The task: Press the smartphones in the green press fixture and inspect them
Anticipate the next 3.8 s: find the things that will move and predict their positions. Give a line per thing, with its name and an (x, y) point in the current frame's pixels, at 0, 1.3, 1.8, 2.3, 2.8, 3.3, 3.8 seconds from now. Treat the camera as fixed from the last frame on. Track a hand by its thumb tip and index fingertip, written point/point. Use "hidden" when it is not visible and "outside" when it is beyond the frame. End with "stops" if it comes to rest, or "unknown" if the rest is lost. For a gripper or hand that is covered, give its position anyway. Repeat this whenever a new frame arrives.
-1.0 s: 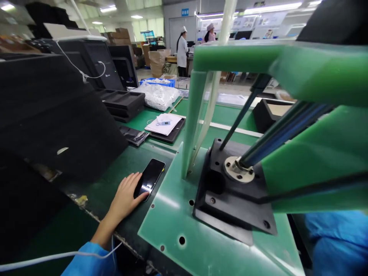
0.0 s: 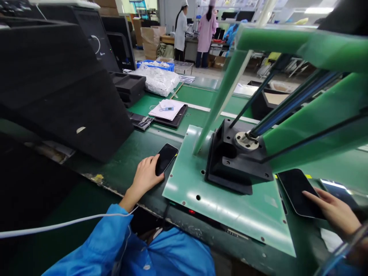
black smartphone with yellow tab: (165, 159) (215, 209) (298, 201) (318, 199) (346, 204) stops
black smartphone with yellow tab: (300, 192) (312, 199) stops
left hand: (162, 172)/(159, 155) (192, 216)/(189, 194) (194, 247)/(195, 246) (149, 198)/(150, 207) (156, 190)/(155, 198) (157, 193)/(158, 199) (156, 194)/(157, 199)

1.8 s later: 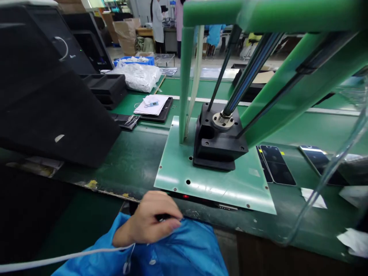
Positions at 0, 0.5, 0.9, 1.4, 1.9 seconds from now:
black smartphone with yellow tab: (275, 167) (298, 164) (317, 163) stops
left hand: (181, 223)/(185, 223) (142, 191)/(145, 200) (149, 184)/(150, 192) (151, 187)/(153, 191) (150, 187)/(152, 192)

